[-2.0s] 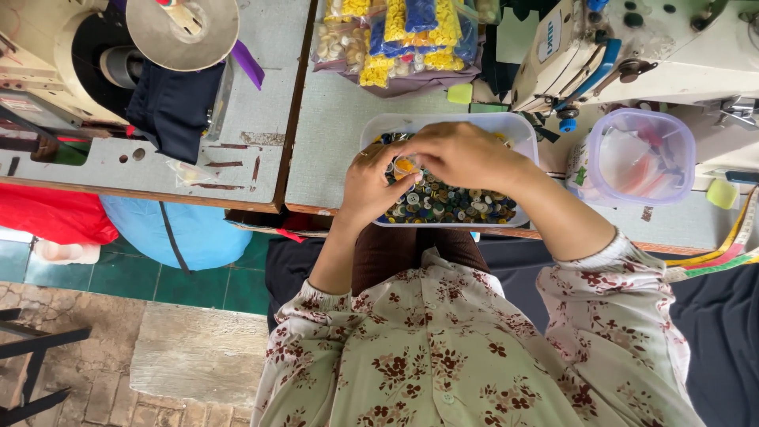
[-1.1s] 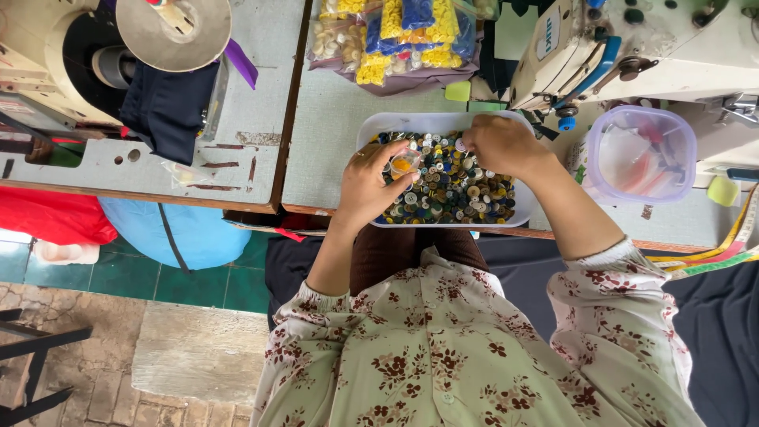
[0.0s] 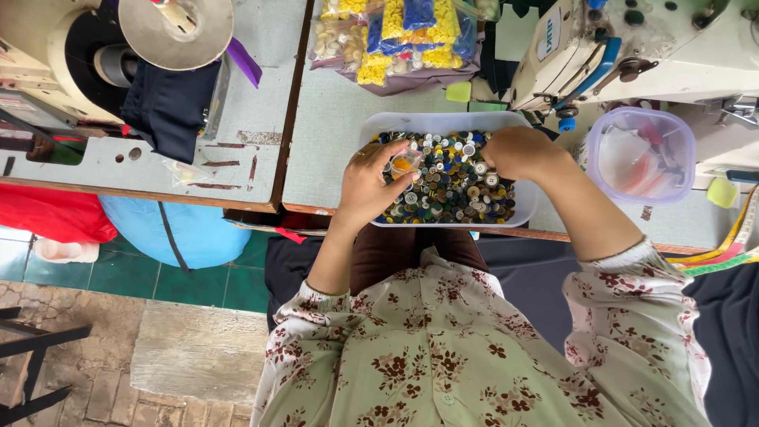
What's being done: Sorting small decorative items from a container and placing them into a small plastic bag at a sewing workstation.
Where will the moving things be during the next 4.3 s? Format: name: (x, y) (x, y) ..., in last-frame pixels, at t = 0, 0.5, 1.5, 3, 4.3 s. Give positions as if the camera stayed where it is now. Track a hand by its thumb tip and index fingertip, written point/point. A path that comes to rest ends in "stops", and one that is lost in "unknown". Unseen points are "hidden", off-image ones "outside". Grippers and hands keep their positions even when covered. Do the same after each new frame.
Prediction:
right hand: (502, 161)/(500, 166) (466, 145)/(447, 147) (453, 146)/(450, 147) (452, 153)/(450, 150) (475, 150)/(479, 153)

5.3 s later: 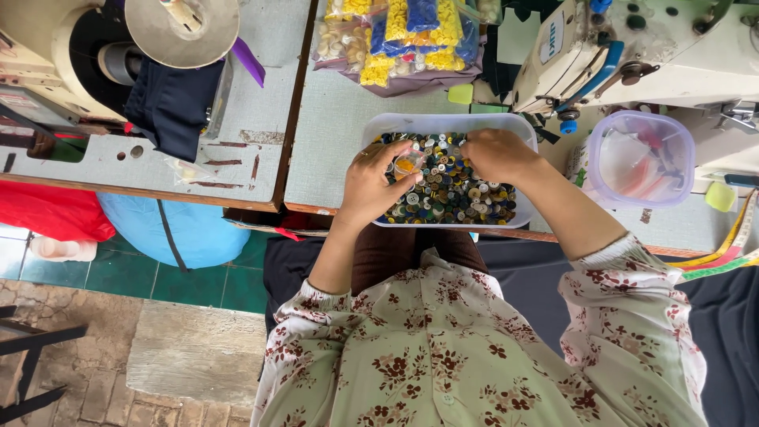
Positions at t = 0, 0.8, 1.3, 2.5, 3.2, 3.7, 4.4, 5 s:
right hand: (472, 161)/(468, 160) (419, 160)/(404, 165) (461, 153)/(449, 161) (453, 182)/(453, 192) (453, 177)/(453, 178) (415, 156)/(412, 162) (477, 180)/(477, 185) (460, 169)/(458, 169)

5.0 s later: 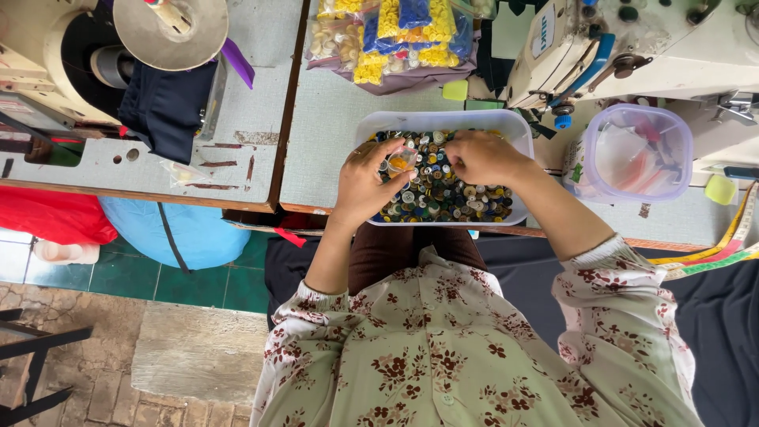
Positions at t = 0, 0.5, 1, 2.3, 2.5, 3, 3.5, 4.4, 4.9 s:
right hand: (456, 166)/(455, 166) (462, 165)/(459, 162) (413, 151)/(404, 153) (445, 132)/(444, 141) (422, 137)/(414, 139) (488, 170)/(488, 179) (463, 149)/(437, 153) (453, 168)/(455, 167) (443, 145)/(438, 146)

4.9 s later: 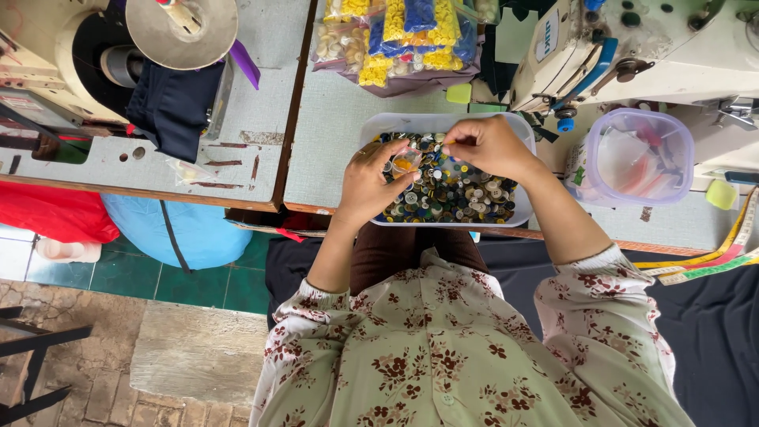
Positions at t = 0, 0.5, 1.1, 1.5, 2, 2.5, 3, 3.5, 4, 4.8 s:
right hand: (448, 146)/(443, 147) (439, 135)/(435, 139) (448, 175)/(447, 171) (443, 155)/(446, 151) (448, 179)/(443, 179) (447, 175)/(443, 176) (431, 153)/(431, 157) (463, 167)/(461, 170) (473, 181)/(472, 184) (460, 184)/(463, 181)

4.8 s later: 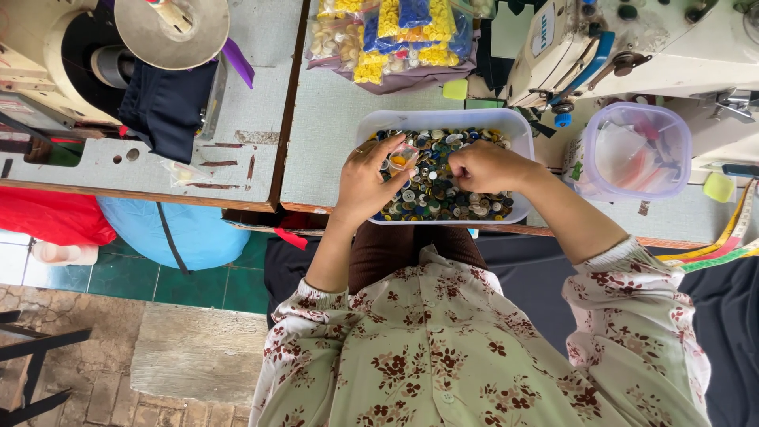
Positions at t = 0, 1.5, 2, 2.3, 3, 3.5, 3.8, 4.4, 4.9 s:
small clear plastic bag of orange buttons: (400, 158) (397, 157) (397, 160) (397, 159) (397, 160) (399, 158) (398, 164) (415, 161) (420, 161)
left hand: (412, 170)/(403, 136) (408, 164)/(403, 137) (408, 168)/(402, 138) (408, 168)/(402, 138) (409, 170)/(403, 139) (396, 165)/(397, 128) (387, 169)/(388, 127) (403, 150)/(405, 148) (411, 148)/(413, 149)
right hand: (459, 181)/(462, 179) (443, 178)/(424, 177) (471, 155)/(458, 153) (455, 174)/(432, 183) (441, 172)/(437, 167) (431, 158)/(420, 149) (415, 160)/(403, 156) (424, 146)/(424, 145) (426, 145)/(430, 149)

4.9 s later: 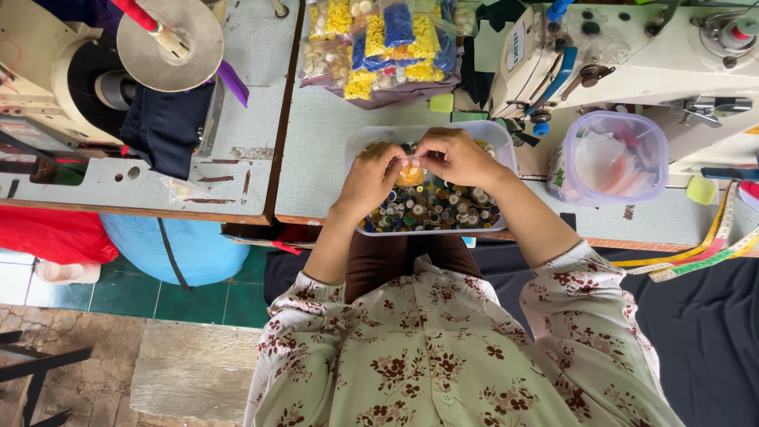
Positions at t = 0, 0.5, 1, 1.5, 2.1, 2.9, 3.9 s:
small clear plastic bag of orange buttons: (410, 172) (412, 171) (418, 149) (406, 159) (404, 162) (391, 150) (392, 21)
left hand: (402, 160)/(404, 160) (405, 159)/(404, 160) (398, 147)/(395, 134) (403, 168)/(378, 134) (415, 175)/(389, 139) (405, 166)/(381, 129) (371, 163)/(360, 141)
right hand: (416, 157)/(419, 160) (419, 158)/(417, 160) (416, 170)/(414, 150) (418, 157)/(410, 122) (412, 163)/(413, 159) (411, 168)/(409, 162) (400, 35)/(402, 17)

